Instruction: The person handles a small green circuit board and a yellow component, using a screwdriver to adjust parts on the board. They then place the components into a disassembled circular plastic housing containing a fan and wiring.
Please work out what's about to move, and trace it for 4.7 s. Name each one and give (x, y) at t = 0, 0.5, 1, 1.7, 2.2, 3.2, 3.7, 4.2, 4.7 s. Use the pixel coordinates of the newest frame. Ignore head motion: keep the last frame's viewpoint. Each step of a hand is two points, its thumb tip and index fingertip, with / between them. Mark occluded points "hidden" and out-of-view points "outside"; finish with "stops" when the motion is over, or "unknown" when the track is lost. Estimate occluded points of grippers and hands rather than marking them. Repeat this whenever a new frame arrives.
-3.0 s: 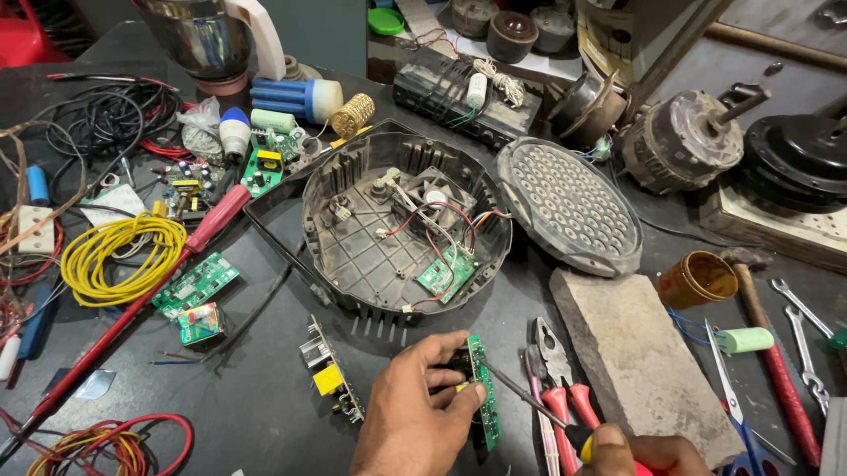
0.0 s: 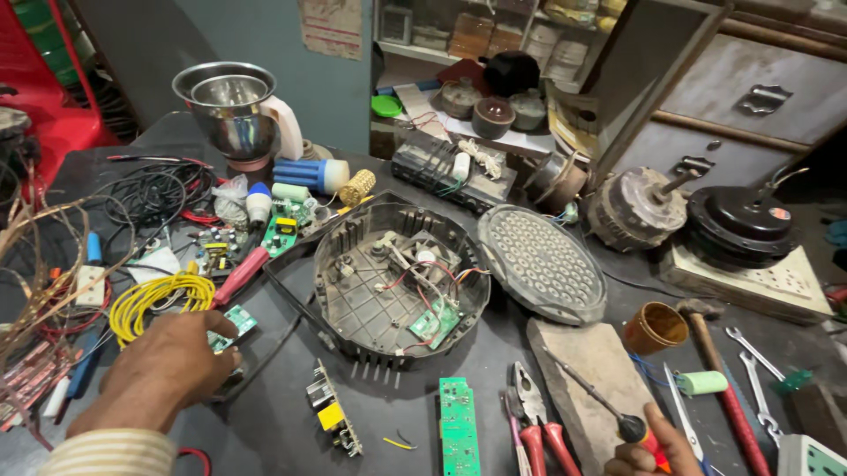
red and yellow screwdriver-like soldering iron: hidden (685, 419) (643, 411) (668, 415) (576, 428) (715, 416) (637, 411) (625, 445) (577, 464)
small green circuit board with taped transformer: (215, 367) (215, 367) (192, 358) (416, 443) (492, 462) (416, 461) (396, 400) (403, 400) (413, 397)
left hand: (233, 359)/(227, 334) (163, 361)/(164, 342) (212, 375)/(187, 348) (419, 416)/(403, 422) (491, 436)/(486, 449) (425, 420)/(427, 443) (415, 394)/(408, 406) (426, 403)/(417, 399) (435, 400)/(422, 387)

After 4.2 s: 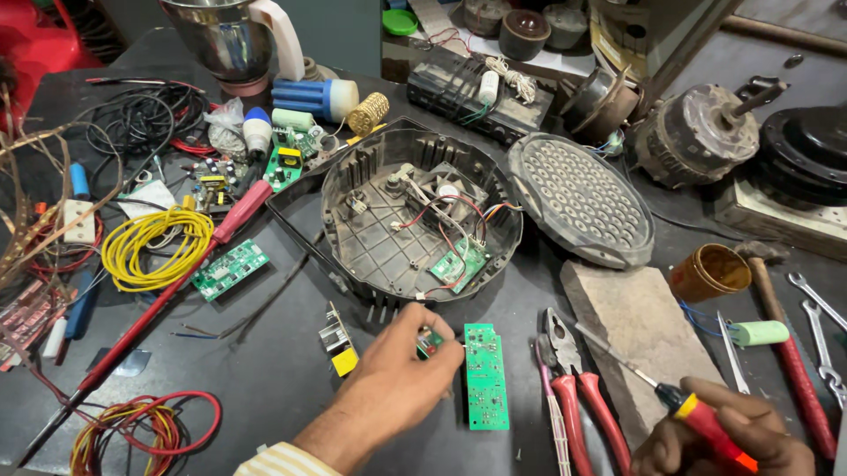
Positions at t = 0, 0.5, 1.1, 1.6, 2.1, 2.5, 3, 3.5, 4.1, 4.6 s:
red and yellow screwdriver-like soldering iron: (672, 397) (613, 413) (598, 408) (592, 409) (663, 379) (667, 381) (673, 384) (610, 410) (587, 411) (584, 412)
left hand: (455, 346)/(444, 341) (464, 343)/(448, 328) (461, 339)/(458, 328) (467, 341)/(459, 330) (467, 348)/(459, 334) (468, 338)/(456, 323) (462, 342)/(454, 324) stops
right hand: (733, 418)/(681, 382) (669, 424)/(641, 403) (646, 415)/(636, 462) (647, 414)/(631, 417) (684, 384)/(696, 392) (699, 398)/(703, 406) (706, 396)/(712, 410) (627, 419)/(649, 419) (612, 421)/(617, 426) (612, 412)/(623, 425)

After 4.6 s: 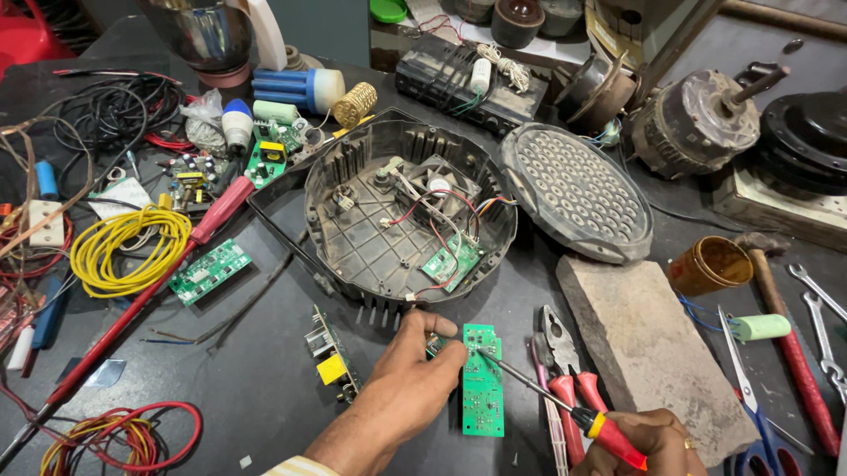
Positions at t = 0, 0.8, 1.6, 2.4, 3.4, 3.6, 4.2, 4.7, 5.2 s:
red and yellow screwdriver-like soldering iron: (585, 419) (589, 417) (590, 420) (590, 420) (580, 421) (575, 424) (570, 428) (561, 435) (554, 443)
right hand: (613, 419)/(626, 432) (602, 431)/(624, 429) (631, 421)/(631, 462) (620, 433)/(619, 426) (616, 420)/(624, 436) (626, 429)/(633, 445) (613, 432)/(615, 448) (595, 439)/(609, 447) (568, 453)/(576, 460)

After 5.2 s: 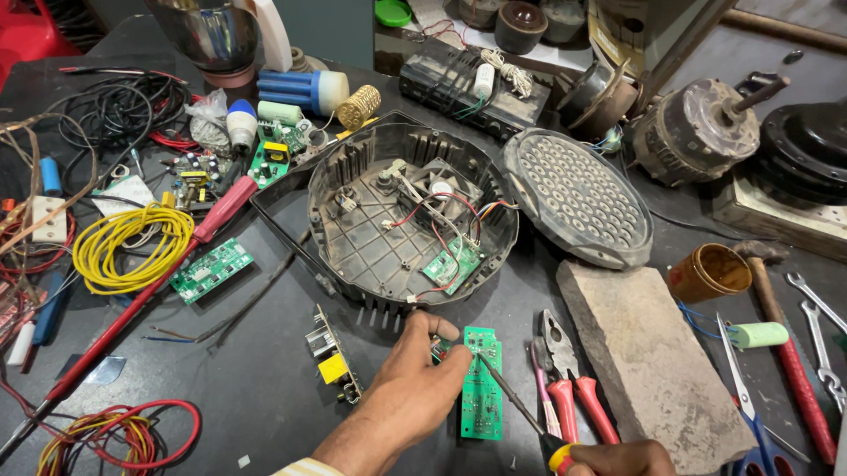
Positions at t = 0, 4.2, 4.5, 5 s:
right hand: (567, 459)/(575, 466) (548, 459)/(557, 462) (549, 460)/(558, 461) (568, 457)/(578, 458)

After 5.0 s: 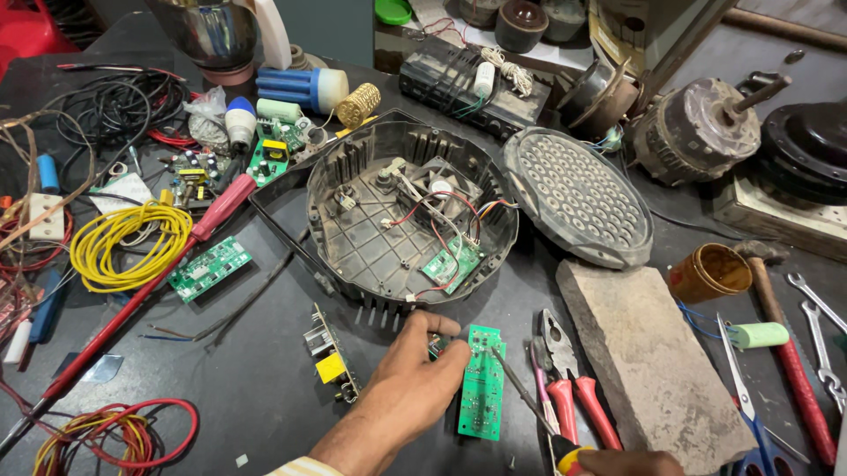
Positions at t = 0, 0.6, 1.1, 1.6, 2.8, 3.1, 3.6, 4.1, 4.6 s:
red and yellow screwdriver-like soldering iron: (562, 451) (549, 452) (552, 452) (543, 450) (569, 423) (571, 421) (572, 424) stops
right hand: (567, 456)/(577, 458) (556, 451)/(567, 453) (556, 447)/(569, 449) (556, 446)/(571, 446) (613, 429)/(613, 441) (614, 431)/(609, 445) (620, 429)/(617, 439) (617, 435)/(616, 445) (618, 439)/(618, 449)

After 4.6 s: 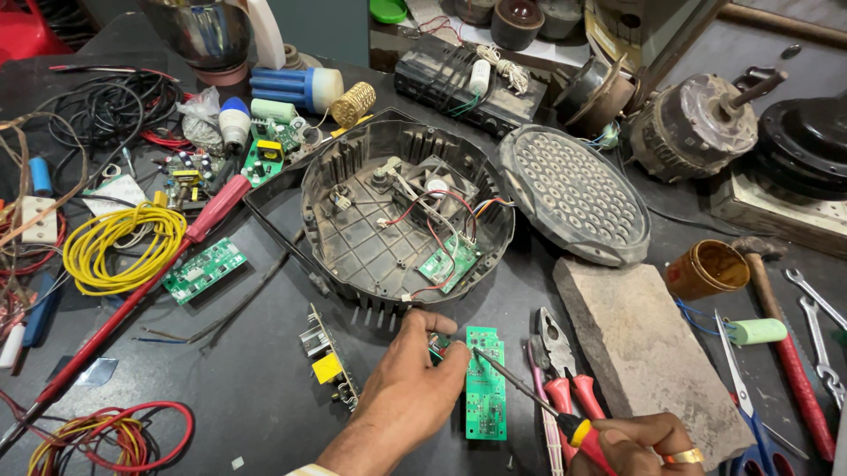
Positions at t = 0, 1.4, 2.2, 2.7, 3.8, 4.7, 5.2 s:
red and yellow screwdriver-like soldering iron: (570, 426) (709, 400) outside hidden hidden hidden hidden
long green circuit board with yellow transformer: (486, 383) (486, 383) (486, 383) (486, 383) (530, 366) (511, 366) (533, 338)
small green circuit board with taped transformer: (438, 346) (421, 348) (374, 363) (407, 377) hidden hidden (370, 375)
left hand: (460, 349)/(440, 328) (449, 368)/(440, 333) (388, 406)/(390, 338) (394, 409)/(414, 339) (460, 291)/(451, 270) (476, 327)/(480, 317) (378, 312)/(380, 281)
right hand: (615, 436)/(615, 446) (756, 406)/(727, 432) outside (753, 398)/(723, 380) (573, 385)/(526, 380) (554, 352)/(508, 353) (558, 343)/(513, 347)

